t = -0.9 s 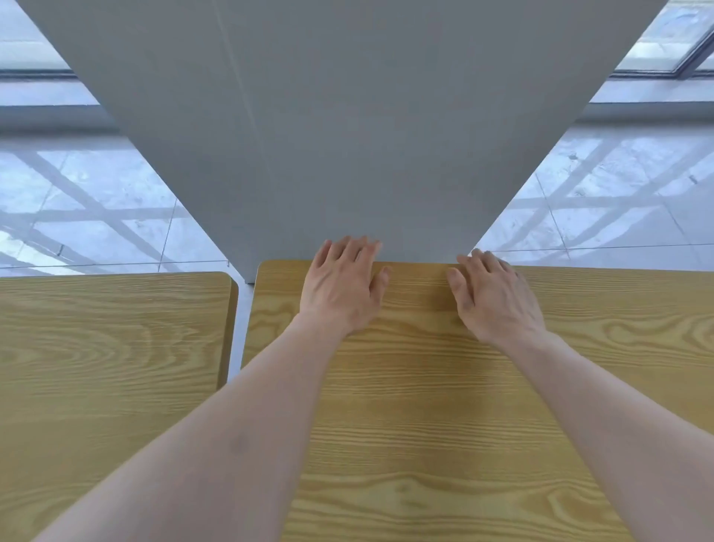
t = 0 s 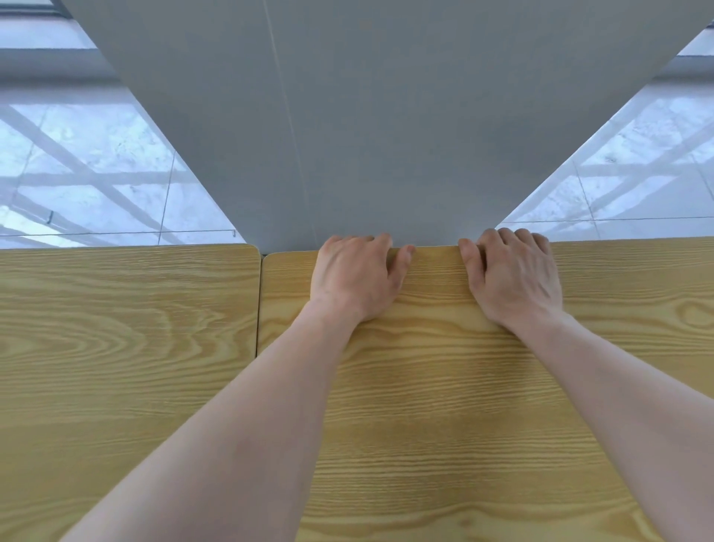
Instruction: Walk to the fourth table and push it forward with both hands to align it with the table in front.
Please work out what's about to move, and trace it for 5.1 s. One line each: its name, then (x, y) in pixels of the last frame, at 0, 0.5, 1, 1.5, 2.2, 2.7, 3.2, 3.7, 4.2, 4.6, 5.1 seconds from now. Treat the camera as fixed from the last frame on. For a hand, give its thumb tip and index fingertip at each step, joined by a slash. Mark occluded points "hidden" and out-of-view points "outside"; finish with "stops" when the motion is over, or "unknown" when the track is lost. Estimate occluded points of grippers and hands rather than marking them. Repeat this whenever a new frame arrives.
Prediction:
light wood-grain table: (558, 481) (555, 475) (602, 443) (602, 443) (564, 416) (562, 422) (566, 423) (577, 441) (591, 450) stops
left hand: (408, 240)/(380, 265) (402, 258)/(388, 241) (413, 469)/(385, 401) outside outside outside outside outside outside outside/(384, 449) (398, 278)/(372, 229)
right hand: (470, 240)/(491, 261) (466, 263)/(487, 238) (486, 482)/(492, 421) outside outside outside outside outside outside outside/(556, 466) (484, 288)/(495, 263)

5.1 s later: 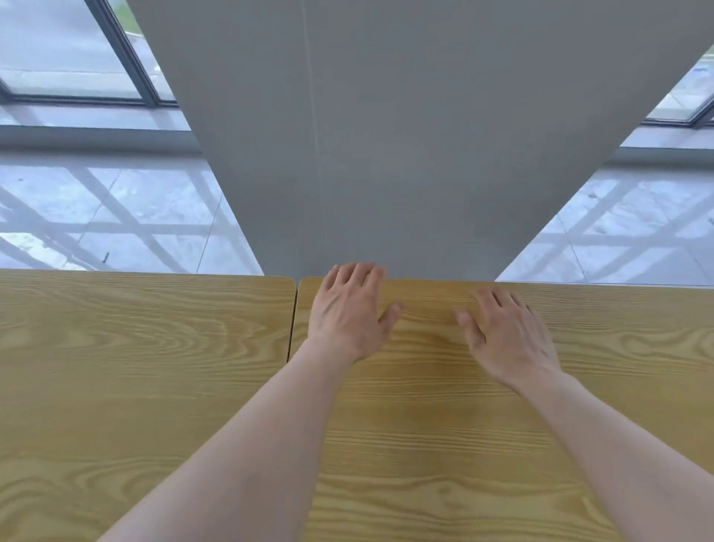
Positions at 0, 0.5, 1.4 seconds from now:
light wood-grain table: (541, 469) (529, 494) (536, 500)
left hand: (400, 300)/(383, 267) (391, 283)/(361, 290) (372, 286)/(360, 266)
right hand: (464, 313)/(475, 298) (420, 284)/(453, 288) (423, 289)/(447, 276)

